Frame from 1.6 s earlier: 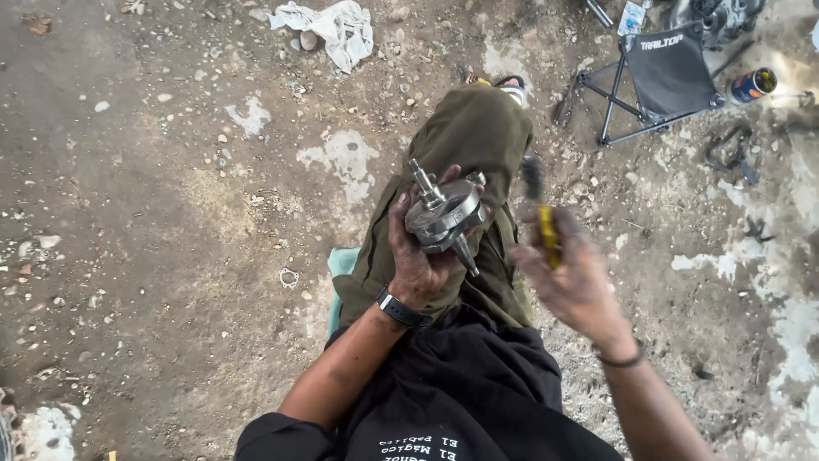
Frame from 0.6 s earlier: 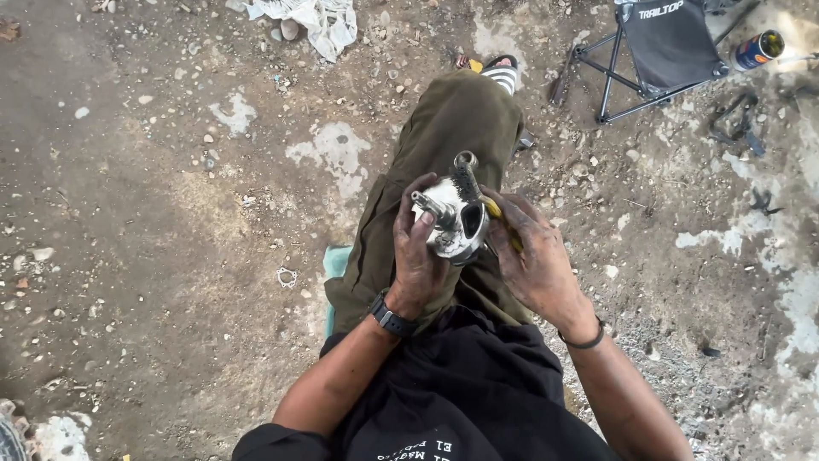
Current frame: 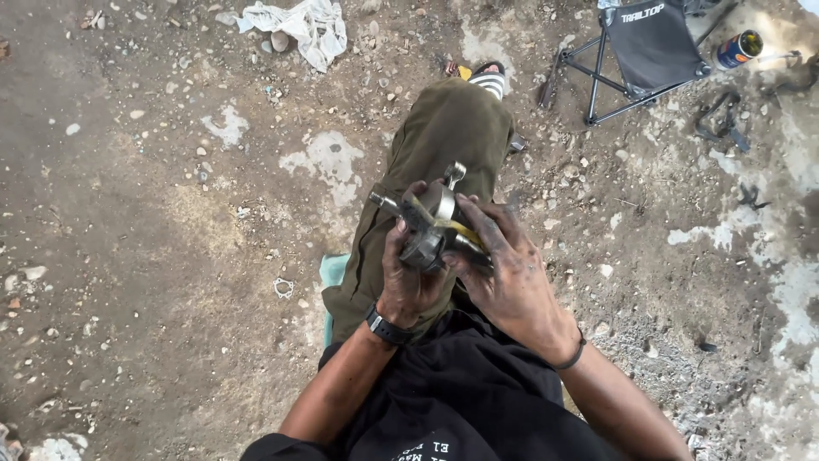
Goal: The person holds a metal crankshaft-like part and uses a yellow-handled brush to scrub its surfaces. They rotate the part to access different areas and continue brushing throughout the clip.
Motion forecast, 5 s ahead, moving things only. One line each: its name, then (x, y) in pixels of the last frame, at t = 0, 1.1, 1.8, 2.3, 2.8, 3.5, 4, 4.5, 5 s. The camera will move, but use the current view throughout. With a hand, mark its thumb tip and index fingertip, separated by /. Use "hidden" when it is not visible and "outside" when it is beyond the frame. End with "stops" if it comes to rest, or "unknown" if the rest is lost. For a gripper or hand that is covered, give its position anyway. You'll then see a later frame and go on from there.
metal crankshaft: (430, 230) (438, 188) (435, 199) (428, 187) (441, 195) (453, 210) (443, 210) (428, 205) (429, 206)
yellow-handled brush: (463, 234) (571, 186) (577, 195) (578, 208) (534, 195) (573, 179) (534, 166) (512, 169) (520, 165)
left hand: (408, 225)/(426, 184) (406, 180)/(439, 159) (402, 190)/(431, 166) (398, 178)/(429, 173) (419, 184)/(436, 187) (438, 200)/(441, 178) (433, 197)/(439, 174) (411, 186)/(419, 184) (412, 188)/(423, 162)
right hand: (454, 250)/(464, 193) (577, 204)/(570, 163) (574, 212)/(558, 189) (620, 203)/(594, 196) (580, 184)/(566, 175) (612, 182)/(602, 173) (569, 149)/(549, 135) (545, 140)/(520, 131) (554, 142)/(534, 133)

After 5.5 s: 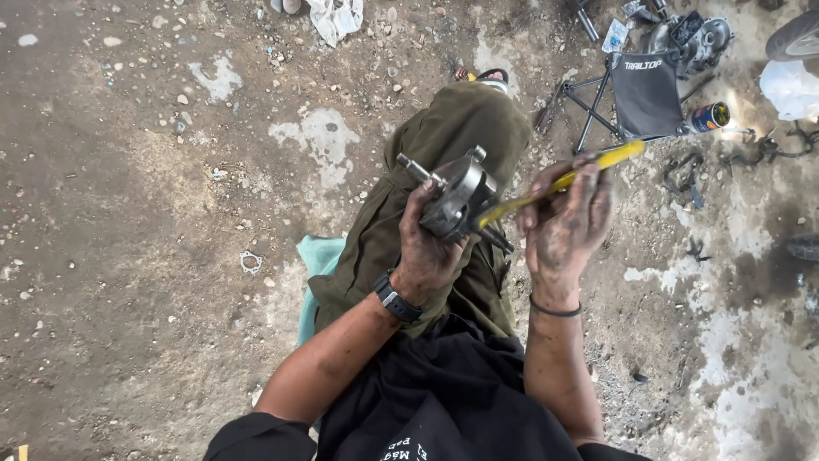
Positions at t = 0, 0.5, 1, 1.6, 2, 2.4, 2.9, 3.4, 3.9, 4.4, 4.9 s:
yellow-handled brush: (554, 187) (567, 212) (555, 234) (560, 220) (539, 213) (539, 212) (550, 208) (568, 206) (539, 215) (551, 210) (560, 209)
left hand: (436, 176)/(455, 183) (425, 183)/(450, 184) (423, 186)/(450, 179) (423, 184)/(450, 178) (421, 186)/(447, 177) (421, 185)/(445, 177) (433, 180)/(451, 193) (433, 189)/(463, 178) (428, 194)/(450, 172) (421, 195)/(446, 175) (423, 187)/(455, 171)
right hand: (585, 172)/(570, 164) (603, 207)/(607, 194) (589, 229)/(597, 216) (591, 216)/(596, 210) (585, 201)/(586, 193) (584, 196)/(578, 188) (599, 196)/(592, 188) (593, 197)/(583, 187) (582, 194)/(576, 188) (594, 199)/(591, 192) (587, 195)/(584, 191)

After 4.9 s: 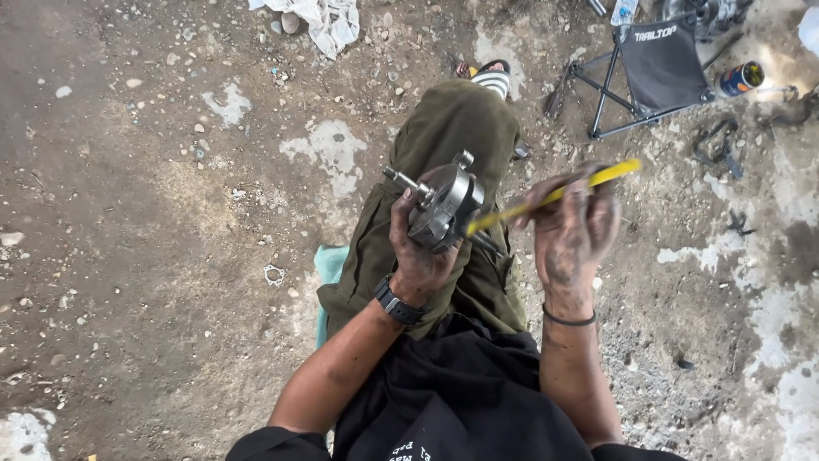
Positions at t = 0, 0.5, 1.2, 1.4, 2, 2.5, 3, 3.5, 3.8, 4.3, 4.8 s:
yellow-handled brush: (548, 199) (518, 204) (531, 203) (566, 199) (550, 197) (535, 208) (530, 204) (552, 197) (552, 198) (524, 212) (550, 205)
right hand: (573, 182)/(571, 177) (557, 182)/(552, 178) (575, 185)/(567, 181) (600, 192)/(595, 184) (578, 189)/(572, 185) (566, 193)/(560, 192) (568, 190)/(565, 187) (575, 190)/(574, 187) (573, 191)/(569, 190) (560, 190)/(554, 190) (585, 192)/(589, 179)

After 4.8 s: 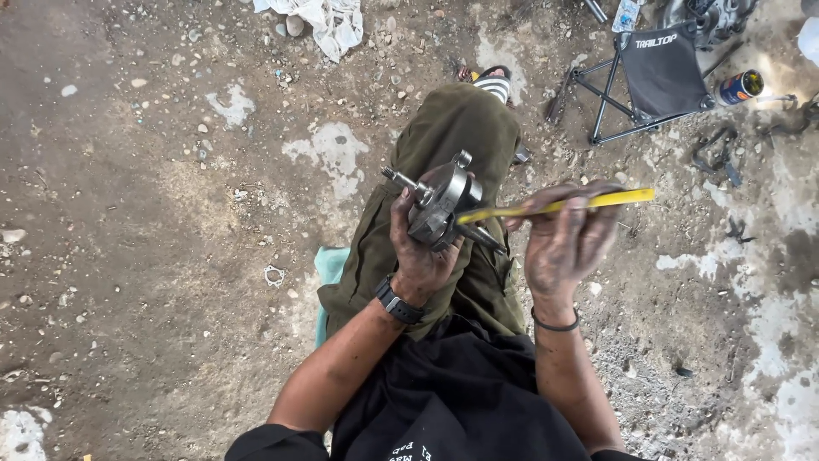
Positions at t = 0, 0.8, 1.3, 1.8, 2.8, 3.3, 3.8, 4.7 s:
yellow-handled brush: (550, 207) (549, 214) (564, 222) (587, 236) (570, 208) (569, 218) (584, 232) (537, 208)
right hand: (585, 196)/(589, 183) (581, 204)/(586, 200) (601, 228)/(605, 218) (594, 244)/(608, 238) (596, 212)/(603, 199) (605, 222)/(613, 207) (594, 228)/(601, 220) (576, 192)/(576, 187)

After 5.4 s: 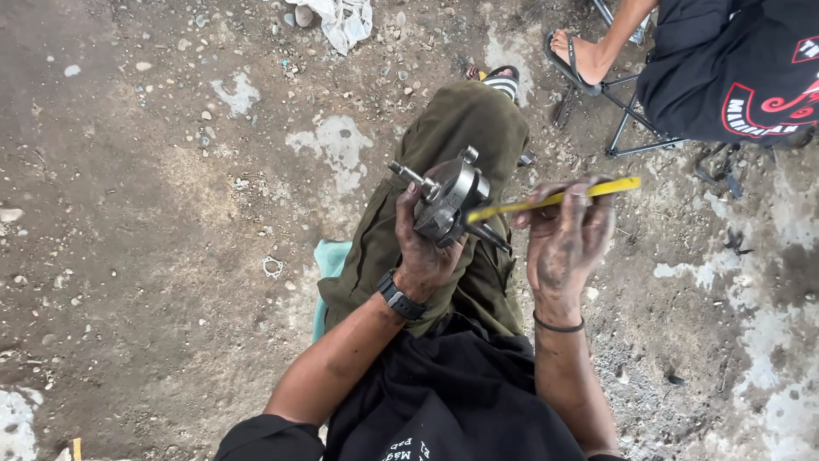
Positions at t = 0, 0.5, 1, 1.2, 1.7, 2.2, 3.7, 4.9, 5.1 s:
yellow-handled brush: (549, 201) (552, 197) (548, 199) (536, 206) (536, 210) (537, 206) (541, 208) (520, 218) (516, 208)
right hand: (581, 188)/(578, 183) (580, 188)/(576, 184) (569, 186)/(566, 183) (570, 188)/(567, 185) (575, 192)/(573, 188) (578, 194)/(574, 192) (571, 190)/(567, 190) (551, 192)/(544, 189) (554, 190)/(550, 185)

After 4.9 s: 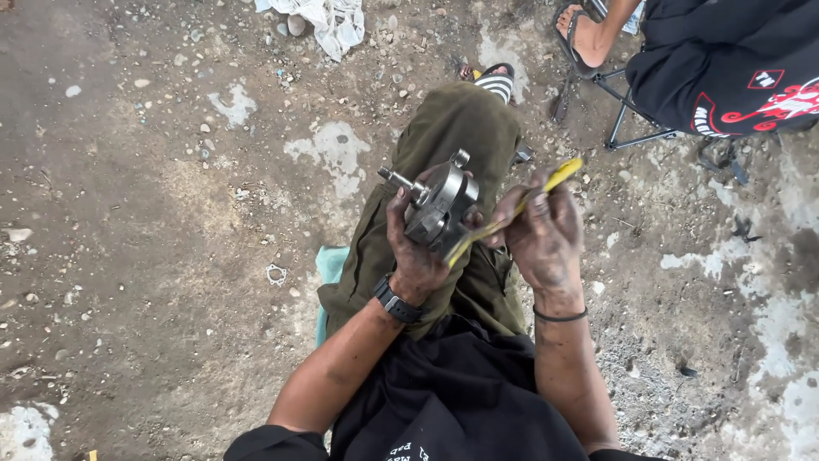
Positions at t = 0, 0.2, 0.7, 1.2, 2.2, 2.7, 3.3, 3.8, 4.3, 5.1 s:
yellow-handled brush: (512, 215) (508, 205) (522, 200) (520, 215) (572, 228) (507, 292) (506, 263) (526, 232) (504, 252) (506, 246)
right hand: (542, 188)/(535, 185) (546, 185)/(541, 180) (538, 187)/(545, 179) (535, 198)/(542, 187) (577, 281)/(584, 227) (511, 311)/(507, 266) (526, 296)/(517, 267) (550, 269)/(521, 230) (525, 269)/(501, 252) (528, 261)/(512, 253)

